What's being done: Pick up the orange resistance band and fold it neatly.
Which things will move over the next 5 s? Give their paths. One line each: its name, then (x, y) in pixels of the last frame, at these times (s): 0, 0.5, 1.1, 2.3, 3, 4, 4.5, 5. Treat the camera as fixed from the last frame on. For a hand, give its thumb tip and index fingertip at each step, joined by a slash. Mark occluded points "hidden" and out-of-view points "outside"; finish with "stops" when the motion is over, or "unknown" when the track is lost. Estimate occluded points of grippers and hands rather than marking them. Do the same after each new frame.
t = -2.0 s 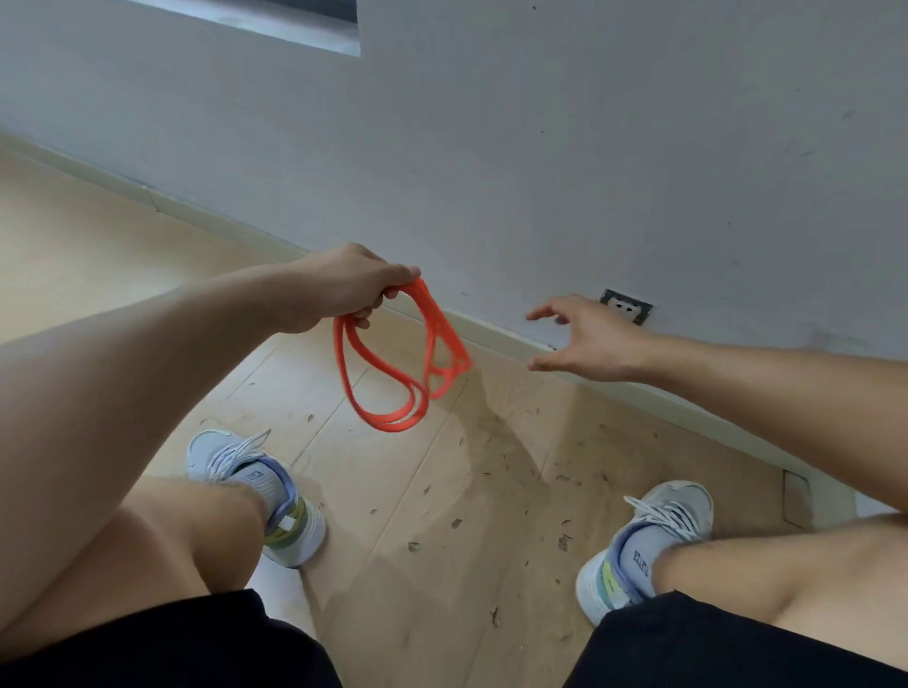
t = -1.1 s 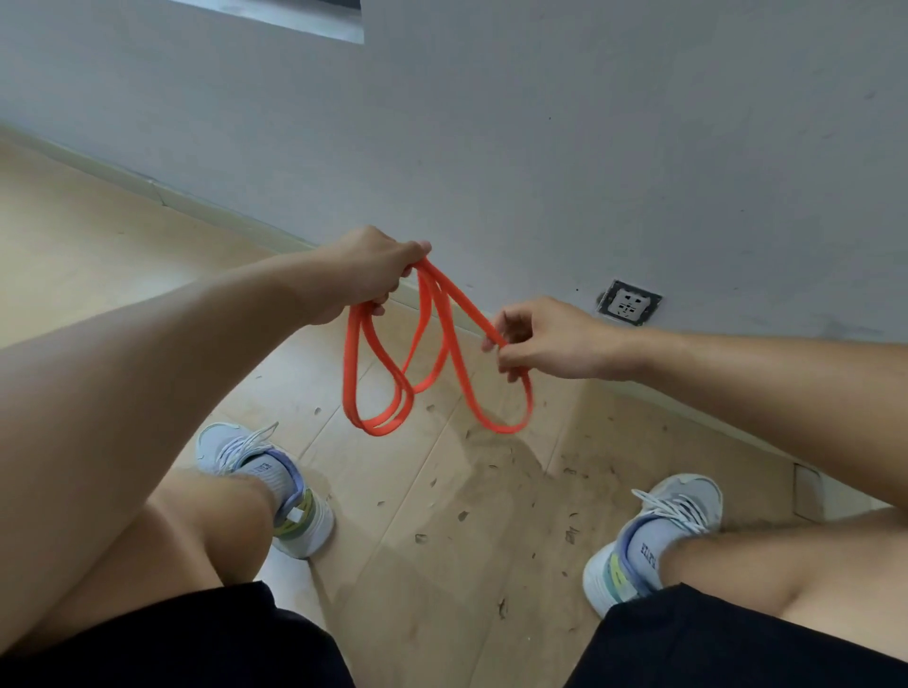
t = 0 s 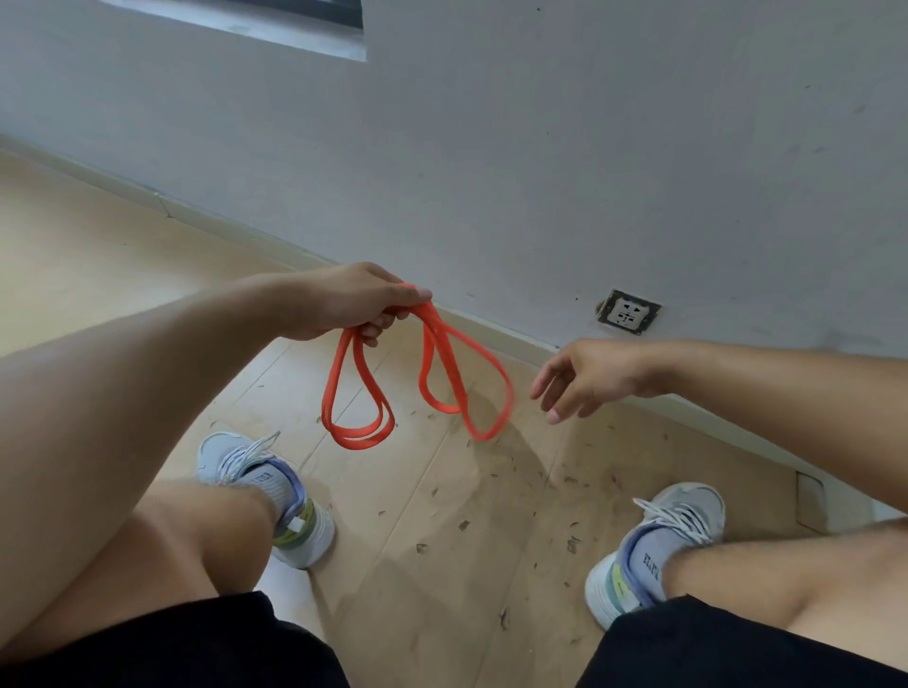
orange resistance band: (421, 308) (448, 316) (452, 319) (453, 286) (464, 300) (474, 309) (433, 298) (399, 295)
left hand: (430, 290)/(411, 324) (476, 345)/(452, 352) (479, 343)/(449, 345) (472, 298)/(457, 307) (459, 312)/(445, 324) (478, 277)/(449, 313) (432, 271)/(402, 299) (394, 274)/(365, 303)
right hand: (550, 423)/(536, 403) (480, 368)/(473, 356) (489, 376)/(486, 355) (471, 335)/(470, 305) (487, 342)/(489, 310) (499, 358)/(504, 355) (528, 348)/(549, 339) (582, 326)/(561, 311)

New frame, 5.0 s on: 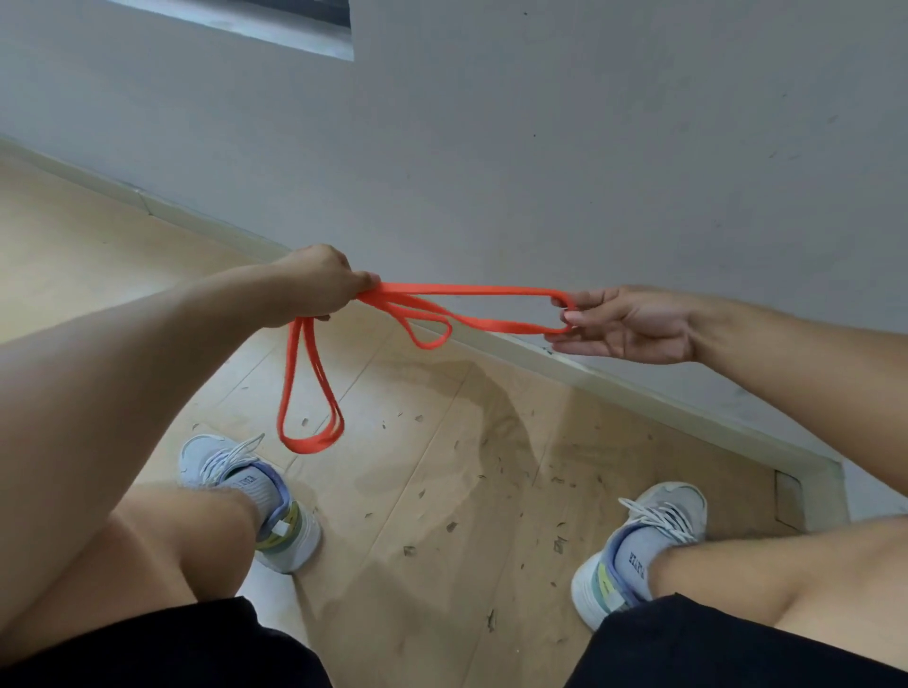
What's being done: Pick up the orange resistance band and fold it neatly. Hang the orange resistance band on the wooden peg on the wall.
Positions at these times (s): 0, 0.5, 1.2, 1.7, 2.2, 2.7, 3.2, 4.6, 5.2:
orange resistance band: (386, 295) (409, 293) (455, 313) (497, 281) (488, 281) (571, 67) hidden hidden hidden
left hand: (381, 274)/(352, 303) (408, 267)/(388, 300) (471, 287)/(439, 322) (463, 311)/(456, 318) (496, 285)/(480, 268) (552, 64)/(538, 59) unknown
right hand: (568, 327)/(547, 312) (558, 350)/(559, 341) (443, 327)/(443, 312) (546, 302)/(536, 295) (500, 322)/(514, 287) (578, 104)/(593, 65) unknown

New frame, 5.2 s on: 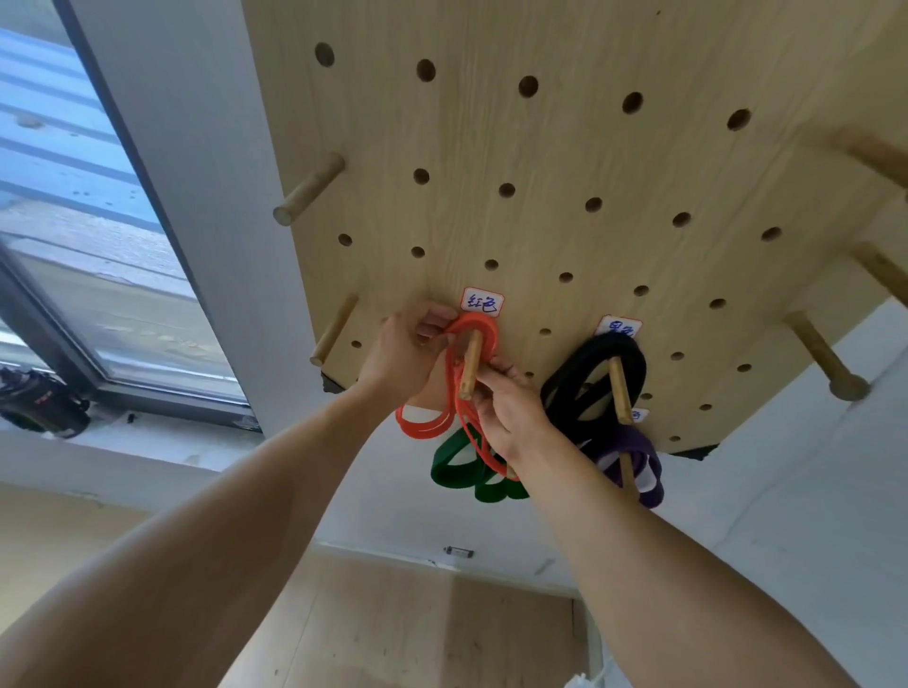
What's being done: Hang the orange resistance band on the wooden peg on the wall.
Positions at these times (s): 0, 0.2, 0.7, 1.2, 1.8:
right hand: (467, 367)/(478, 360) (459, 355)/(472, 362) (478, 381)/(498, 375) (452, 394)/(472, 376) (448, 377)/(463, 371)

